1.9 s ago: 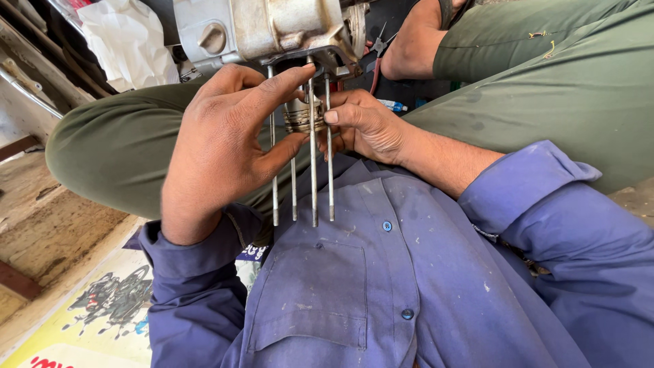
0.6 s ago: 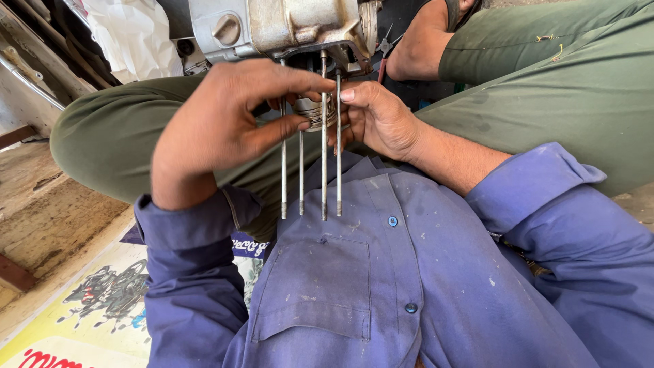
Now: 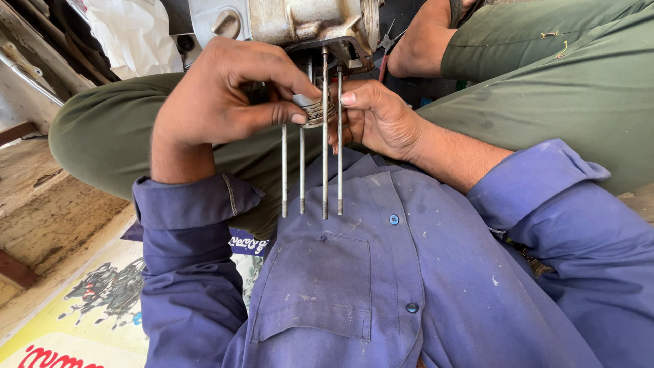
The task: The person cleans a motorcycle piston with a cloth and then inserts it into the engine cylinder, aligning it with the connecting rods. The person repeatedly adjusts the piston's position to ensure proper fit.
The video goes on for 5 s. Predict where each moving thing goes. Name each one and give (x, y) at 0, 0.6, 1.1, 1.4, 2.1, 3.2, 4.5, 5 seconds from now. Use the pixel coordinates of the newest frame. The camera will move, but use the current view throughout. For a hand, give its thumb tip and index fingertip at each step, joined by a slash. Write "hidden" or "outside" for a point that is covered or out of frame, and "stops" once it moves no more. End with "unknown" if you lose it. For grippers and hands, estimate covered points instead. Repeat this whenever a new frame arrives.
silver ringed piston: (315, 109) (312, 103) (315, 103) (314, 105) (322, 103) (325, 102) (337, 96) (333, 99)
left hand: (302, 116)/(314, 93) (292, 105)/(308, 83) (292, 108)/(307, 84) (292, 113)/(307, 87) (304, 112)/(322, 84) (310, 111)/(325, 79) (267, 68)/(263, 54) (312, 113)/(309, 83)
right hand: (348, 96)/(319, 108) (350, 99)/(318, 105) (350, 98)/(318, 104) (350, 100)/(319, 106) (358, 91)/(330, 103) (356, 97)/(327, 99) (357, 99)/(335, 99) (360, 96)/(330, 100)

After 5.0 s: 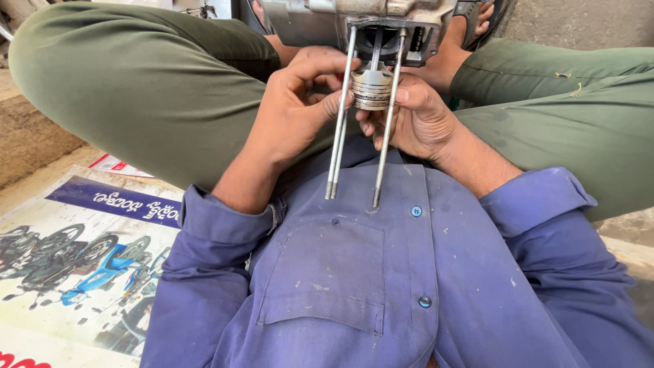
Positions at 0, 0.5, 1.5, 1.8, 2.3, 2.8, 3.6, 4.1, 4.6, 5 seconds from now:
silver ringed piston: (372, 90) (375, 89) (357, 97) (349, 98) stops
left hand: (352, 99)/(354, 68) (354, 97)/(355, 73) (363, 116)/(348, 57) (358, 116)/(335, 70) (356, 112)/(333, 70) (351, 114)/(331, 69) (351, 112)/(331, 66) (343, 110)/(331, 67) (334, 94)/(344, 62) (336, 101)/(336, 70)
right hand: (402, 93)/(361, 91) (402, 93)/(366, 97) (396, 90)/(376, 89) (394, 91)/(378, 91) (418, 83)/(408, 94) (497, 54)/(463, 100) (513, 51)/(471, 100) (506, 42)/(462, 97) (507, 46)/(469, 93) (504, 54)/(470, 97)

